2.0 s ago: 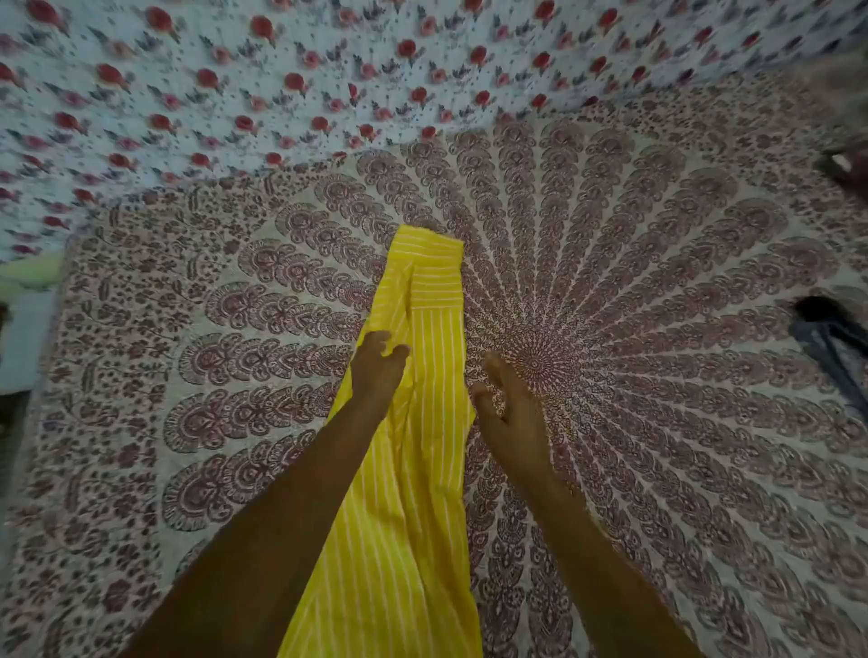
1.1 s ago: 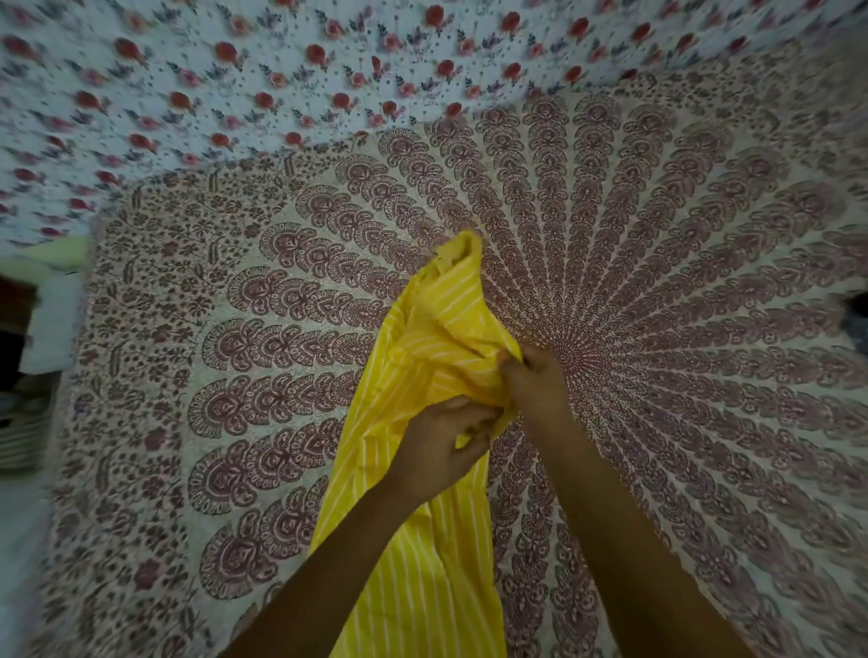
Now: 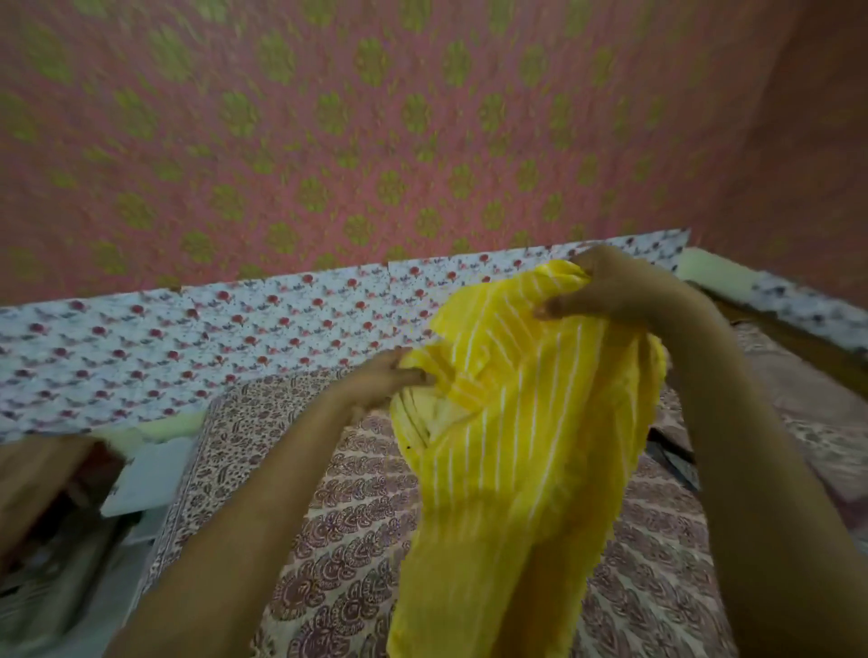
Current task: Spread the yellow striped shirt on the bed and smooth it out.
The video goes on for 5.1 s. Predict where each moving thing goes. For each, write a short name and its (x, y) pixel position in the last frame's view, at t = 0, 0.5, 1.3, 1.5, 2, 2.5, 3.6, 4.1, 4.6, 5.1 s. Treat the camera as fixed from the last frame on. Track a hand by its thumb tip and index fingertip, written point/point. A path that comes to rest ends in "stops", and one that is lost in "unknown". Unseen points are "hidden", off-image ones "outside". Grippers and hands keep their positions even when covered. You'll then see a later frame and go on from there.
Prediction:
yellow striped shirt: (515, 475) (593, 590) (557, 497) (541, 486) (519, 524) (522, 523) (511, 518) (510, 521) (488, 527) (492, 529)
left hand: (435, 383)/(440, 371) (414, 282)/(426, 285) (478, 342)/(483, 340) (503, 358)/(499, 350) (463, 504)/(452, 496) (409, 487)/(408, 490) (363, 596)/(366, 589) (350, 640)/(337, 654) (296, 590)/(300, 577) (269, 614)/(274, 601)
right hand: (531, 315)/(557, 308) (709, 306)/(761, 326) (603, 352)/(620, 364) (567, 370)/(575, 364) (521, 509)/(524, 497) (547, 515)/(553, 515) (422, 590)/(413, 600) (359, 641)/(358, 641) (329, 613)/(323, 602) (306, 611)/(304, 611)

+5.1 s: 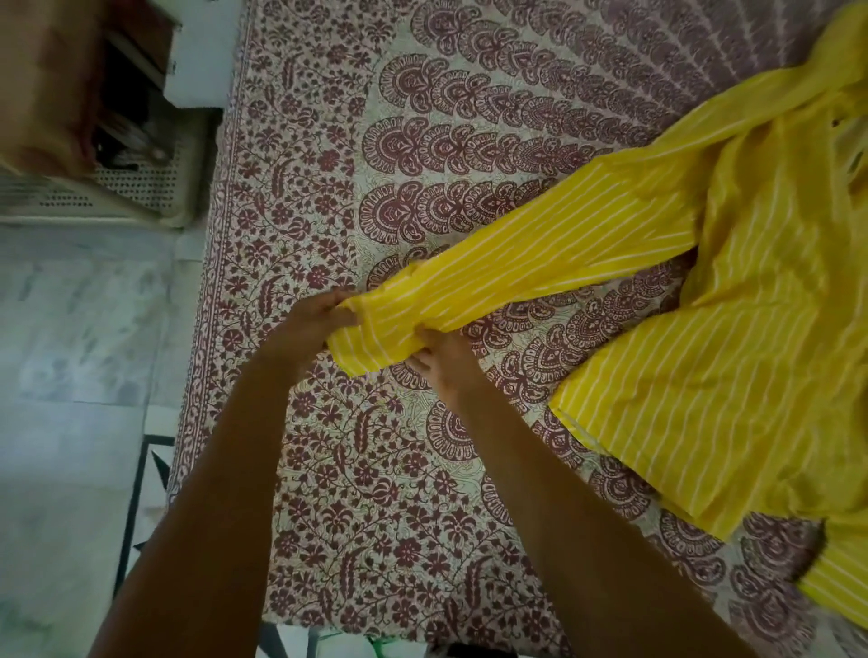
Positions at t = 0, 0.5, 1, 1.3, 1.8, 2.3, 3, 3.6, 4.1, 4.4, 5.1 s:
yellow striped shirt: (780, 319) (824, 313) (824, 313) (831, 312) outside (809, 356) (799, 360) (768, 354) (734, 362) (740, 340) (735, 312)
left hand: (364, 323)/(371, 305) (491, 309)/(487, 280) (634, 423)/(647, 344) (629, 407)/(602, 329) (622, 386)/(597, 379) (546, 428)/(523, 384) (518, 433)/(531, 435) (456, 415)/(484, 408) (457, 423)/(468, 424) (475, 402)/(474, 396) (619, 134)/(607, 119)
right hand: (415, 329)/(412, 320) (577, 337)/(564, 336) (817, 495)/outside (831, 483)/outside outside (816, 600)/(852, 602) (740, 517)/(724, 519) (681, 505)/(690, 554) (634, 538)/(651, 580) (670, 488)/(697, 534) (807, 196)/(801, 204)

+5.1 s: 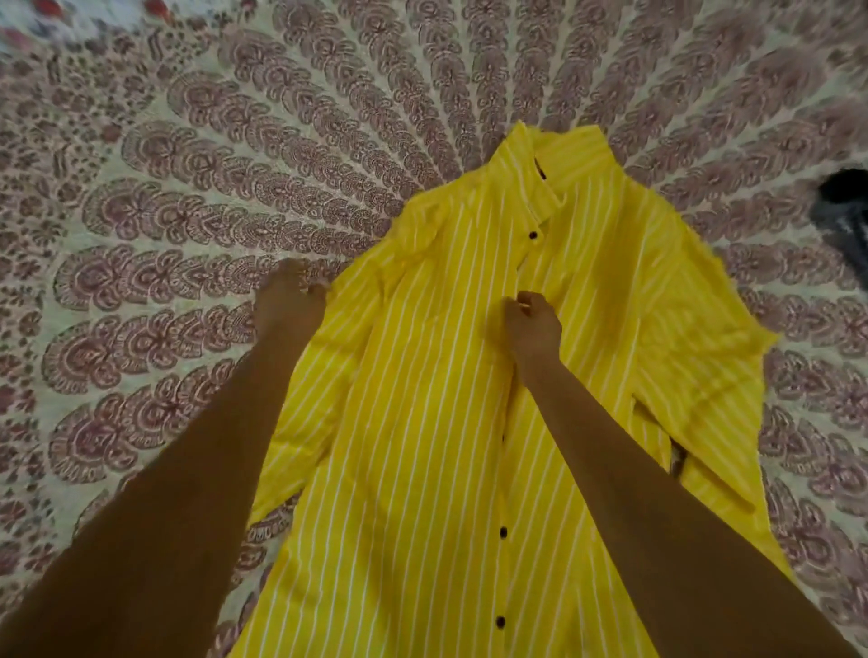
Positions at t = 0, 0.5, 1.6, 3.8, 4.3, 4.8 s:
yellow striped shirt: (495, 427) (527, 409) (512, 386) (463, 412) (472, 434) (483, 460)
left hand: (315, 283)/(305, 266) (388, 274)/(376, 278) (234, 316)/(240, 311) unknown
right hand: (509, 298)/(518, 297) (564, 221)/(576, 227) (376, 331)/(396, 291) (243, 412)/(253, 399) unknown

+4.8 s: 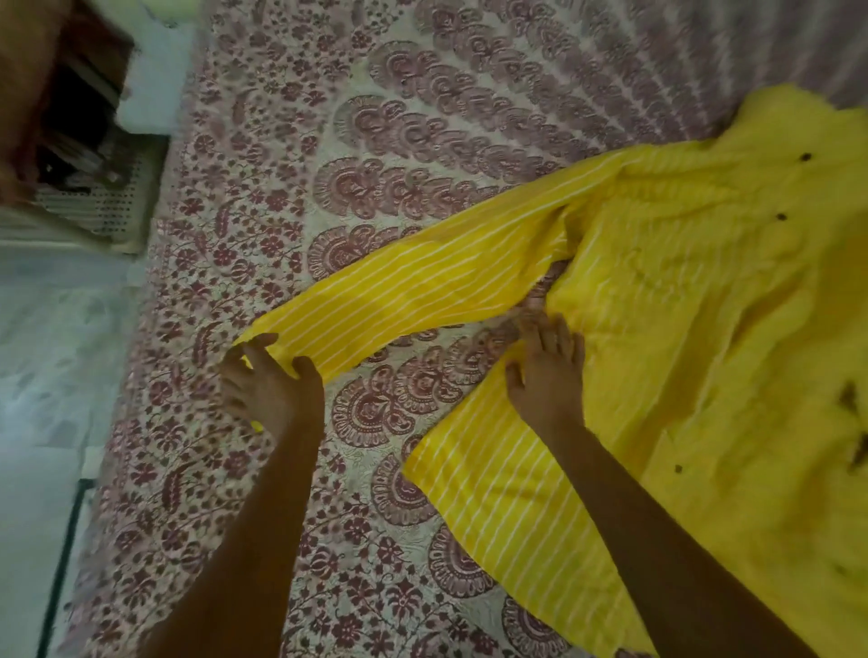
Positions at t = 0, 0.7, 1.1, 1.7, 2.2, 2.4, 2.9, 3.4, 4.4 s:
yellow striped shirt: (705, 373) (705, 373) (691, 395) (685, 375) (685, 375) (711, 364) (732, 360) (753, 369) (830, 409)
left hand: (293, 366)/(270, 346) (443, 462)/(415, 478) (435, 474)/(422, 500) (402, 512)/(379, 530) (737, 442)/(717, 442) outside/(847, 480) outside outside outside
right hand: (513, 360)/(524, 320) (603, 539)/(654, 512) (649, 574)/(676, 542) (657, 598)/(679, 579) outside outside outside outside outside

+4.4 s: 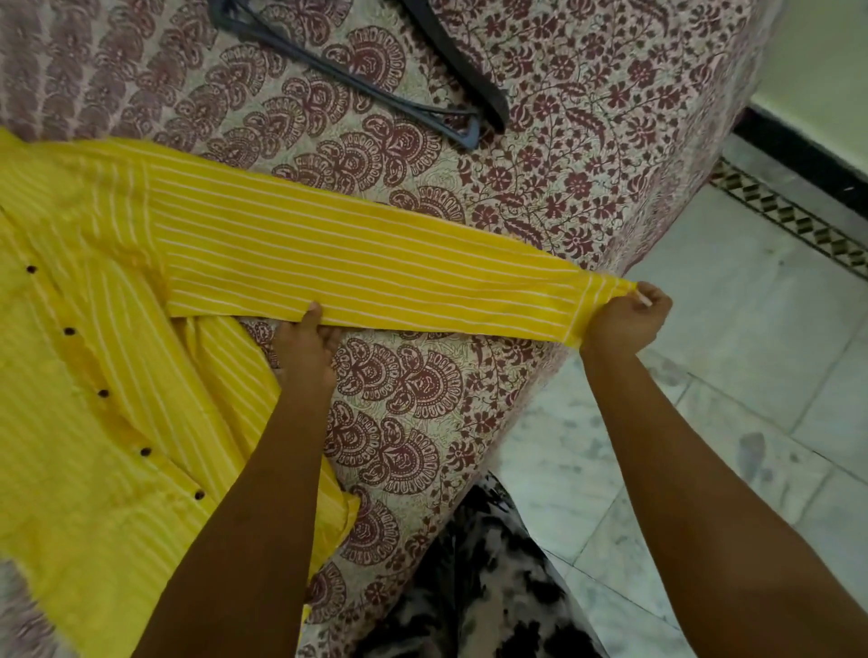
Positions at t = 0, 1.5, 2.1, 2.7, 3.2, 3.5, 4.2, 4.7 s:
yellow striped shirt: (115, 393) (162, 372) (167, 382) (170, 379) (167, 379) (172, 377) (188, 353) (249, 365)
left hand: (319, 309)/(310, 305) (178, 517)/(177, 518) (292, 623)/(258, 556) (198, 635)/(230, 592) (215, 546)/(202, 531) (262, 537)/(177, 525) (260, 568)/(250, 595) (43, 393)/(49, 388)
right hand: (632, 301)/(637, 283) (352, 484)/(341, 505) (334, 530)/(290, 510) (325, 566)/(310, 538) (306, 544)/(299, 530) (369, 531)/(358, 517) (415, 528)/(441, 480) (191, 291)/(194, 269)

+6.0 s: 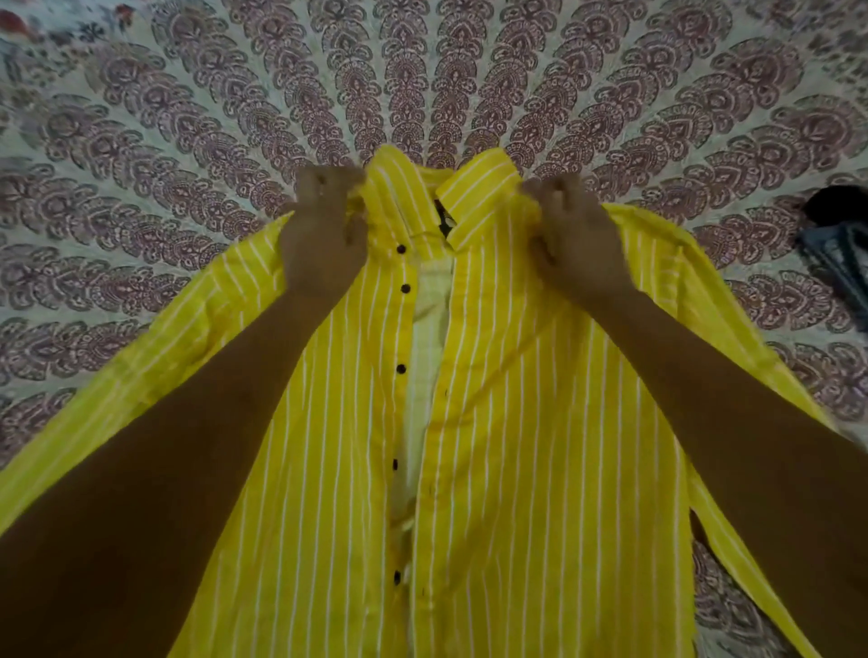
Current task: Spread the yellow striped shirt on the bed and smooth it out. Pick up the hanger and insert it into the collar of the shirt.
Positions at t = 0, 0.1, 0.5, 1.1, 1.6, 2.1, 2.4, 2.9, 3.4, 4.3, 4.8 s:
yellow striped shirt: (454, 461) (454, 461) (456, 464) (428, 484) (428, 484) (413, 562) (408, 618) (420, 563) (424, 551) (397, 463) (397, 463)
left hand: (352, 215)/(356, 175) (398, 221)/(410, 178) (401, 246)/(402, 229) (400, 397)/(410, 374) outside outside outside outside outside outside outside
right hand: (544, 239)/(527, 183) (490, 265)/(450, 221) (474, 241)/(466, 221) (476, 437)/(470, 391) outside outside outside outside outside outside outside

